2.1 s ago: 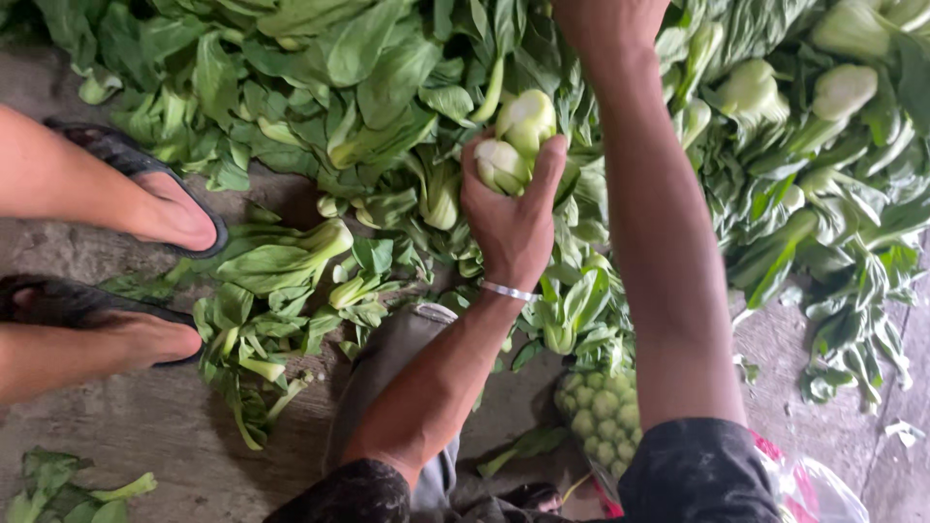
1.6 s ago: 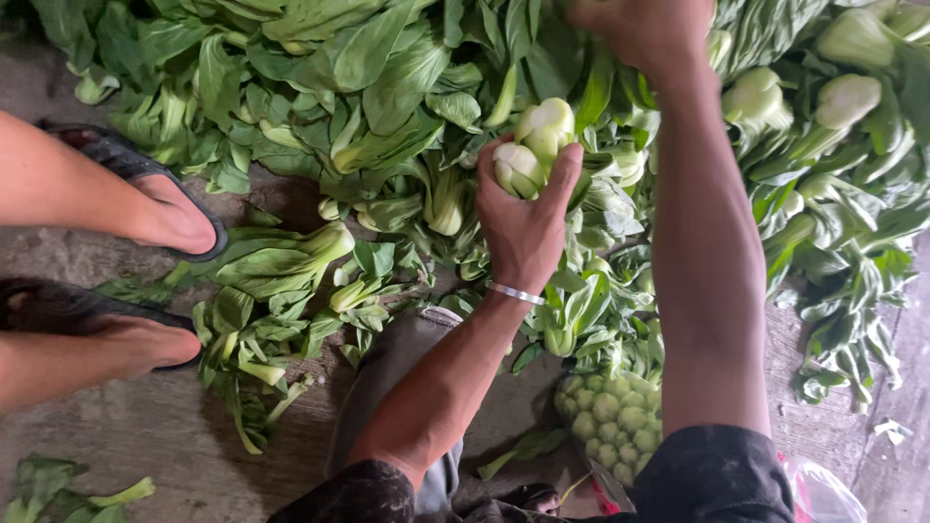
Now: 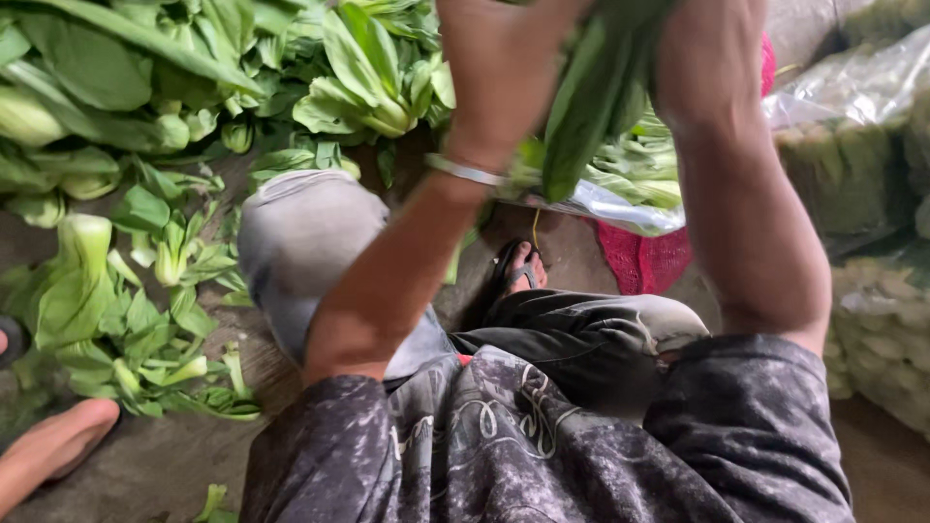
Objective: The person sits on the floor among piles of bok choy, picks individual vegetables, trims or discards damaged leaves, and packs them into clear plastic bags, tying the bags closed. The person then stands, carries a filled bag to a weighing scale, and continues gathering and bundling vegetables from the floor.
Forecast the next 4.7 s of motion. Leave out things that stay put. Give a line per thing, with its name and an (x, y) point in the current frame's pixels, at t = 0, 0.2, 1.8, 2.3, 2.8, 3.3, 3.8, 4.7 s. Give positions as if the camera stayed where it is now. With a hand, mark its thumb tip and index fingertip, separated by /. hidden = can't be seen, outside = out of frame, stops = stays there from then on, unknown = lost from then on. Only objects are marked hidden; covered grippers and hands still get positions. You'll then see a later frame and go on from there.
clear plastic bag of bok choy: (628, 171) (628, 171) (628, 171) (628, 171) (628, 171) (628, 171) (628, 171) (642, 130)
bunch of bok choy: (596, 65) (595, 13) hidden hidden hidden outside outside (840, 43)
left hand: outside/(571, 5) outside unknown

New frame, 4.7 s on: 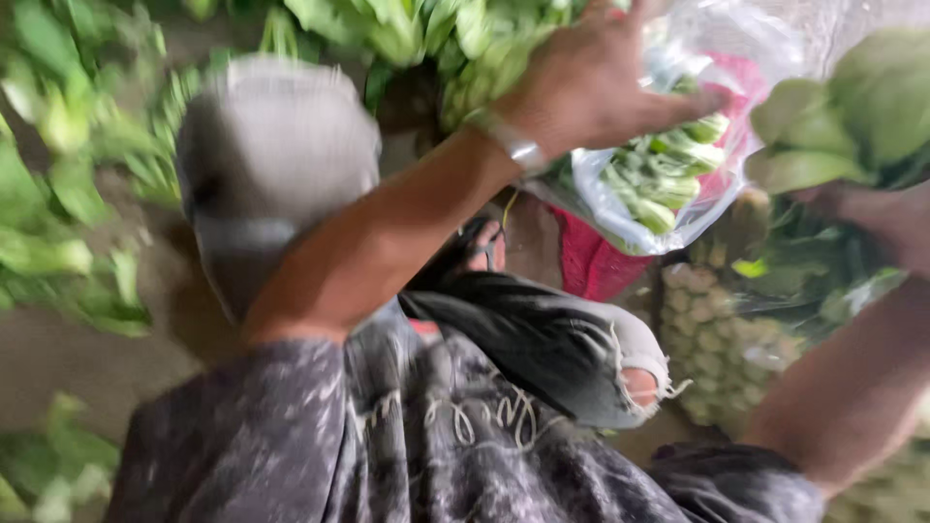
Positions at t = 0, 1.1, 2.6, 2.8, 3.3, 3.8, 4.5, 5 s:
clear plastic bag of bok choy: (647, 153) (647, 77) (708, 114) (695, 123) (641, 96) (671, 127) (658, 132) (635, 122)
bunch of bok choy: (850, 138) hidden (675, 147) (663, 155) (635, 120) (637, 123) (620, 119) (607, 125)
left hand: (695, 94)/outside outside (717, 269)/(700, 270) (713, 269)/(685, 283) (788, 99)/(771, 76) (870, 131)/(871, 118) (880, 143)/(889, 116) (847, 169)/(880, 98)
right hand: (764, 195)/(846, 127) (658, 168)/(698, 123) (677, 229)/(690, 223) (676, 229)/(686, 226) (720, 107)/(731, 128) (817, 100)/(848, 127) (844, 136)/outside (797, 132)/(896, 110)

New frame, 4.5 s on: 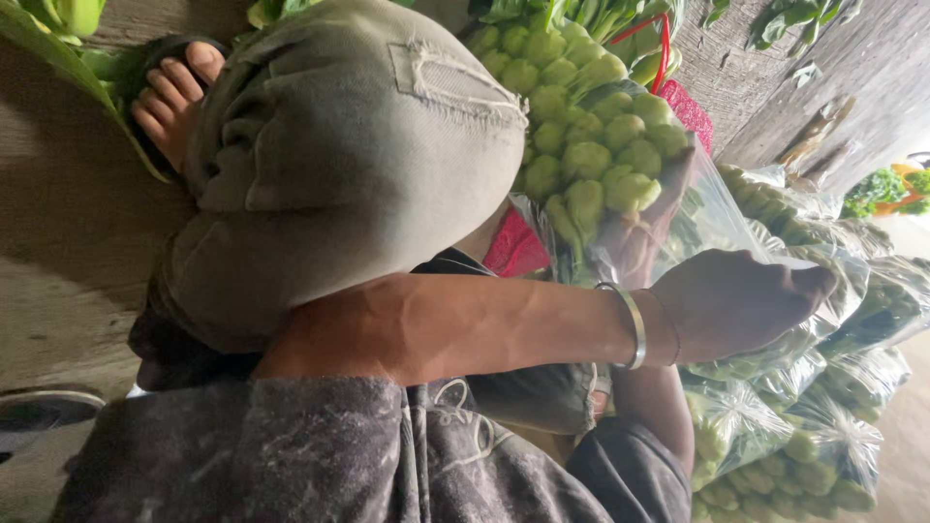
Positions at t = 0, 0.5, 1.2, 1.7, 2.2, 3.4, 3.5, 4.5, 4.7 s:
clear plastic bag of bok choy: (618, 160) (607, 162) (620, 175) (598, 170) (616, 182) (599, 193) (590, 190) (599, 188) (600, 166)
bunch of bok choy: (622, 167) (614, 178) (634, 190) (613, 173) (638, 203) (631, 192) (635, 198) (651, 218) (646, 210)
left hand: (790, 305)/(802, 288) (762, 307)/(804, 274) (634, 307)/(577, 252) (613, 347)/(593, 339) (647, 391)/(592, 367) (645, 76)/(612, 24) (617, 80)/(600, 35) (632, 66)/(637, 27) (621, 71)/(626, 29)
right hand: (763, 273)/(827, 273) (741, 257)/(799, 274) (605, 222)/(671, 210) (546, 240)/(571, 225) (576, 266)/(593, 239) (624, 162)/(640, 138) (618, 159)/(642, 125) (613, 141)/(628, 112) (583, 142)/(612, 101)

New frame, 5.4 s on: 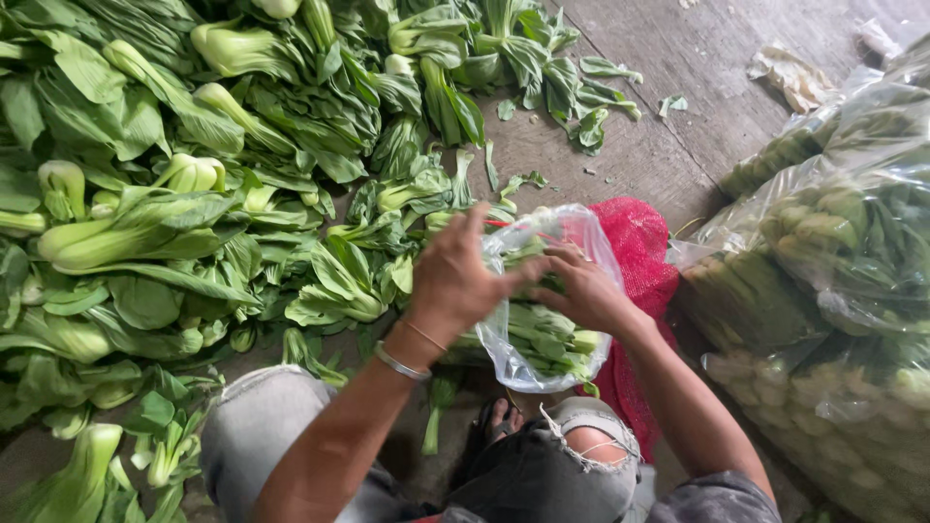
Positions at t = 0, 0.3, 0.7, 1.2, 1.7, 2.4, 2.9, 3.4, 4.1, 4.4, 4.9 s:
clear plastic bag of bok choy: (541, 305) (537, 307) (530, 314) (523, 310) (526, 314) (537, 312) (544, 308) (534, 305) (483, 271) stops
large bok choy head: (131, 235) (131, 235) (131, 235) (131, 235) (131, 235) (131, 235) (131, 235) (131, 235) (131, 235) (155, 244) (156, 260)
left hand: (517, 254)/(478, 216) (501, 257)/(487, 237) (474, 283)/(483, 287) (372, 267)/(393, 278) (429, 335)/(447, 353) (393, 313)/(419, 332) (506, 252)/(486, 248) (476, 169)/(459, 164) (228, 185)/(197, 183) (199, 167)/(195, 174) (280, 151)/(272, 145)
right hand: (530, 295)/(531, 255) (589, 292)/(610, 253) (618, 285)/(619, 286) (676, 267)/(656, 266) (663, 339)/(660, 338) (666, 325)/(654, 307) unknown

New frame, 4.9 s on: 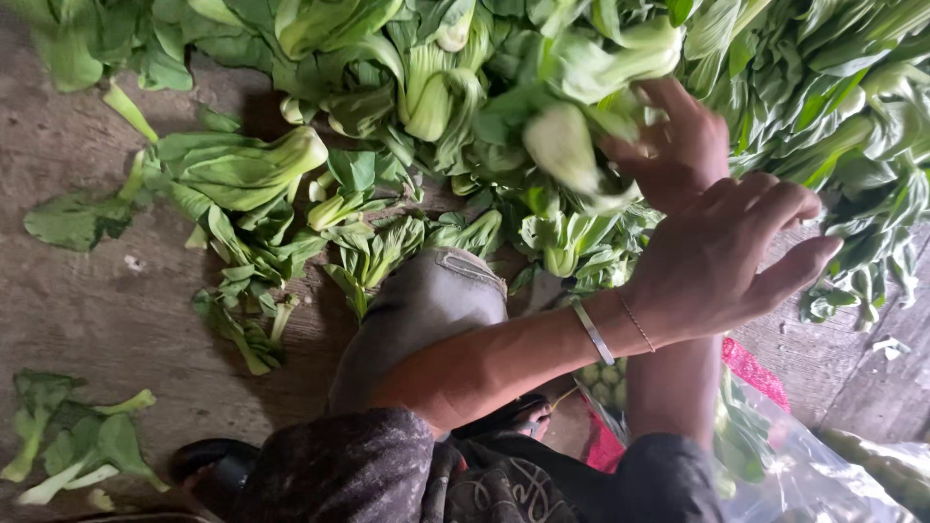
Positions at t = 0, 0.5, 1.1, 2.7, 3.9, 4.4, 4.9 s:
bunch of bok choy: hidden (693, 221) (827, 178) (740, 169) outside outside outside
left hand: (830, 251)/(806, 206) (803, 276)/(826, 159) (832, 228)/(832, 118) (801, 194)/(794, 135) outside outside outside
right hand: (598, 139)/(631, 76) (783, 238)/(848, 198) (446, 31)/outside (868, 189)/(858, 184) unknown

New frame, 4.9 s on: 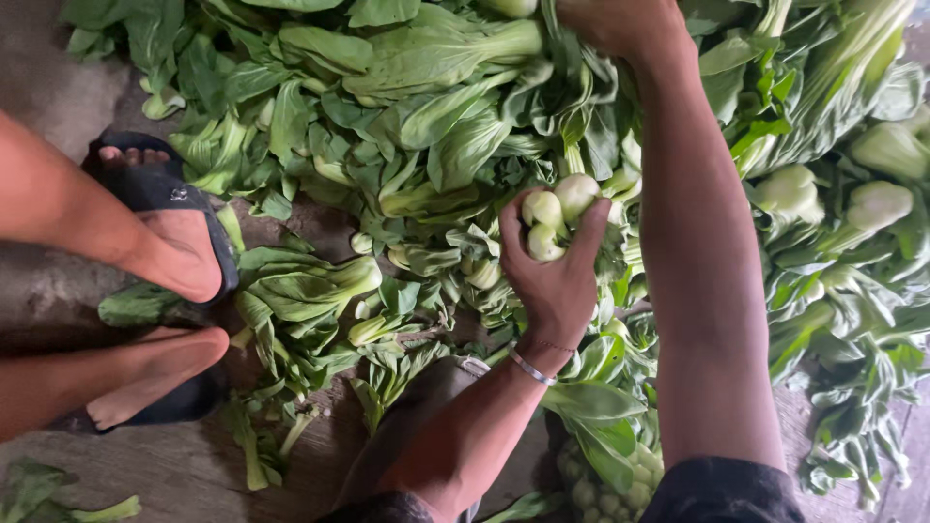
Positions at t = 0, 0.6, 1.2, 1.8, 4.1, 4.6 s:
clear plastic bag of bok choy: (613, 487) (613, 487) (613, 487) (613, 487) hidden outside
bunch of bok choy: (558, 215) (583, 230) (812, 433) (812, 427) outside outside
left hand: (603, 207)/(548, 193) (632, 234)/(570, 198) (830, 522)/(814, 362) (818, 480)/(815, 363) unknown
right hand: (567, 6)/(584, 7) (728, 243)/(763, 192) (804, 472)/(862, 423) outside outside outside

